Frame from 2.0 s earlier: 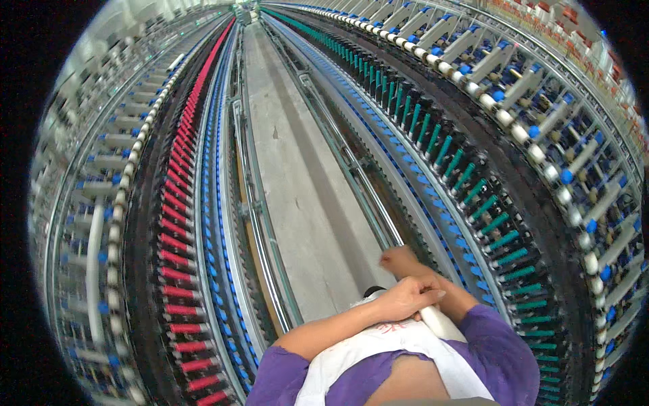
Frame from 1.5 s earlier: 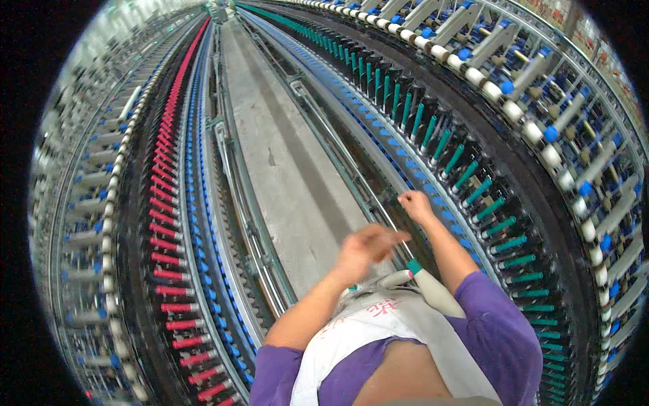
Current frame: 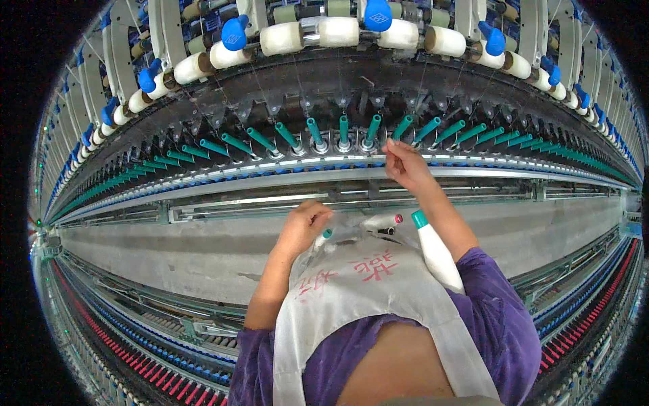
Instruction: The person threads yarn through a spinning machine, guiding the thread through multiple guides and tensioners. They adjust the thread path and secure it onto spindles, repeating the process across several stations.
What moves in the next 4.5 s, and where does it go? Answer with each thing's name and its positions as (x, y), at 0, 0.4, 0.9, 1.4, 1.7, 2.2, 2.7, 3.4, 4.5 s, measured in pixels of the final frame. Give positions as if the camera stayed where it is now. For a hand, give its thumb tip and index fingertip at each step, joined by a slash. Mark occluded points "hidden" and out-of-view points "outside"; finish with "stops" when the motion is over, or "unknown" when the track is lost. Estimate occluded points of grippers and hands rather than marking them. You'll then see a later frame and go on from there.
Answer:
white yarn bobbin with green tip: (437, 254) (417, 263) (402, 270) (423, 269) (407, 275) (423, 277) (422, 275) (458, 261) (456, 261)
left hand: (329, 216)/(328, 214) (326, 216)/(325, 214) (326, 224)/(325, 221) (328, 214)/(327, 212) (332, 197)/(329, 195) (363, 159)/(359, 158) (364, 152)/(365, 156) (372, 154)/(365, 141) (395, 84)/(391, 85)
right hand: (387, 151)/(384, 162) (371, 128)/(380, 124) (364, 153)/(373, 138) (375, 171)/(375, 166) (367, 151)/(374, 138) (376, 168)/(371, 149) (382, 154)/(379, 149) (425, 162)/(418, 158) (420, 127)/(411, 123)

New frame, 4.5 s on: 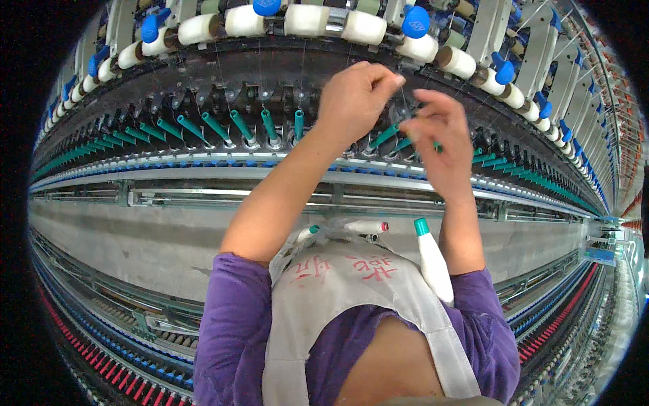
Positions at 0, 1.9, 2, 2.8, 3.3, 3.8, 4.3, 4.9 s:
white yarn bobbin with green tip: (434, 264) (52, 250) (49, 249) hidden hidden hidden hidden hidden
left hand: (396, 87)/(390, 88) (48, 244)/(51, 245) (46, 244)/(48, 245) unknown

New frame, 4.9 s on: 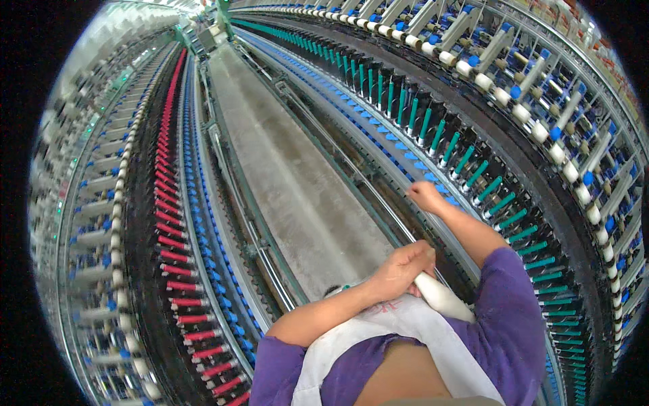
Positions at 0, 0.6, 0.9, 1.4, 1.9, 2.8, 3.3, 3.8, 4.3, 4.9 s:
white yarn bobbin with green tip: (442, 297) (324, 121) (338, 101) (354, 191) (346, 155) (359, 139) (338, 171) (354, 141) (357, 132) (351, 112)
left hand: (432, 256)/(431, 268) (329, 102)/(327, 112) (350, 89)/(346, 96) (332, 83)/(336, 86) (376, 110)/(376, 110) (398, 107)/(399, 110) (396, 132)/(396, 133) (403, 107)/(403, 113) (397, 132)/(401, 127) (394, 134)/(399, 126)
right hand: (408, 195)/(413, 197) (393, 78)/(395, 86) (393, 96)/(396, 102) (390, 140)/(399, 136) (383, 121)/(394, 117) (395, 114)/(400, 113) (400, 132)/(400, 132) (400, 119)/(401, 120) (394, 113)/(395, 113) (387, 91)/(388, 90)

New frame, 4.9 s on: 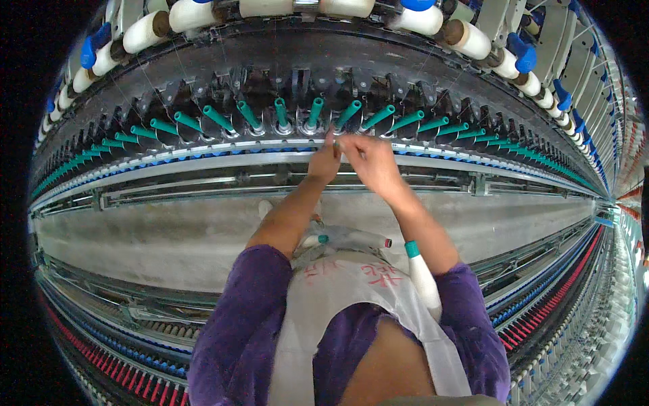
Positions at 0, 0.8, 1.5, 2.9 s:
white yarn bobbin with green tip: (424, 281) (431, 289) (411, 267) (388, 273)
left hand: (340, 148)/(330, 128) (393, 75)/(384, 75) (263, 225)/(266, 221) (308, 139)/(308, 142)
right hand: (348, 141)/(344, 135) (409, 107)/(403, 97) outside (324, 141)/(324, 139)

